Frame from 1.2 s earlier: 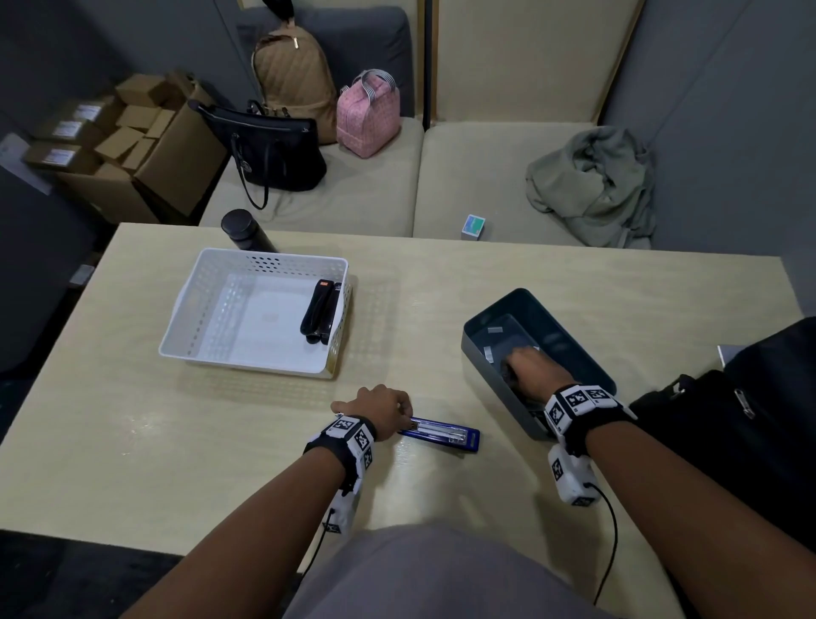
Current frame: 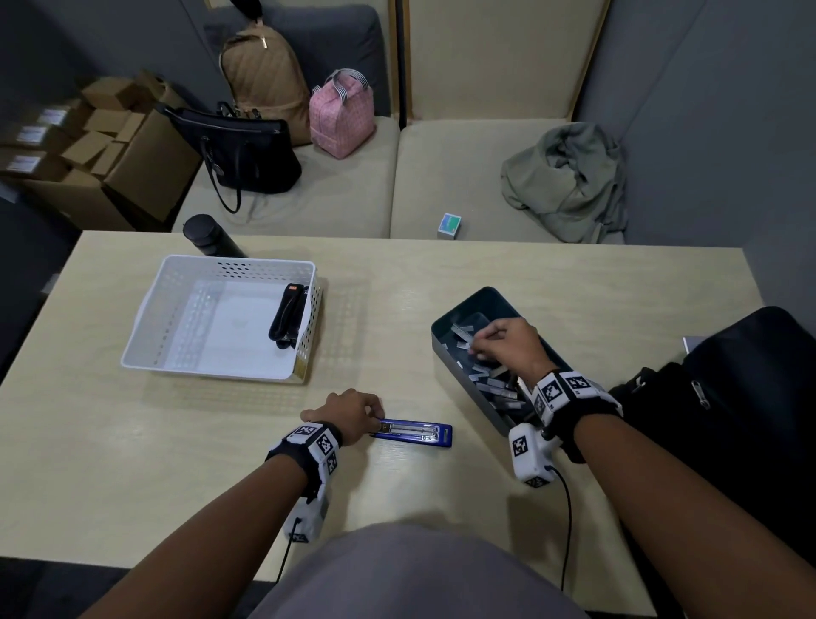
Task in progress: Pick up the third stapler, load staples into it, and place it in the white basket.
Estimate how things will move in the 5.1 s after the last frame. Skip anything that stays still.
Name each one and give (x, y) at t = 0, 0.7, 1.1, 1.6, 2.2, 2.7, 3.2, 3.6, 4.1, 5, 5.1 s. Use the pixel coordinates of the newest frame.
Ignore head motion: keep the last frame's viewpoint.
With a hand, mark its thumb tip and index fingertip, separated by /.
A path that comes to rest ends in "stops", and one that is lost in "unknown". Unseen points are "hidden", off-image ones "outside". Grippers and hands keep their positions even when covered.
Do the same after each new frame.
blue stapler: (411, 433) (401, 433) (399, 436) (397, 436) (397, 435) (397, 435) (397, 434) (402, 434) (394, 431) (395, 426) (396, 423)
silver strip of staples: (467, 338) (426, 421) (415, 429) (413, 430) (410, 430) (409, 430) (405, 430) (413, 431) hidden hidden hidden
left hand: (379, 429)/(387, 426) (378, 430)/(379, 429) (377, 429)/(378, 428) (379, 432)/(386, 430) (380, 430)/(385, 429) (378, 429)/(385, 429) (379, 430)/(385, 429) (384, 431)/(373, 431) (345, 443)/(348, 411) (354, 403)/(345, 389) (375, 402)/(370, 388)
right hand: (475, 349)/(477, 348) (420, 430)/(417, 430) (427, 440)/(423, 437) (424, 436)/(420, 438) (422, 435)/(418, 436) (421, 437)/(418, 440) (418, 435)/(415, 430) (425, 437)/(427, 432) (427, 439)/(421, 417) (425, 425)/(419, 403) (422, 424)/(415, 400)

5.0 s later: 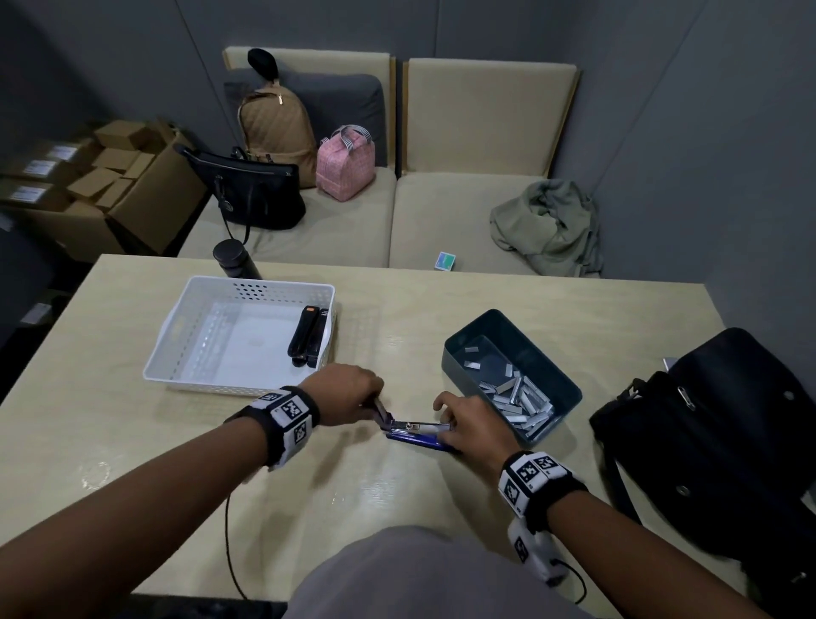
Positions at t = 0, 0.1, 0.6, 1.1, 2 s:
blue stapler: (414, 434) (415, 431) (430, 433) (410, 419) (264, 334)
left hand: (376, 412)/(366, 399) (396, 410)/(390, 398) (405, 431)/(412, 410) (384, 406)/(396, 394) (269, 306)/(260, 325)
right hand: (442, 434)/(436, 412) (439, 433)/(432, 410) (450, 450)/(442, 423) (388, 414)/(395, 412) (320, 295)/(325, 313)

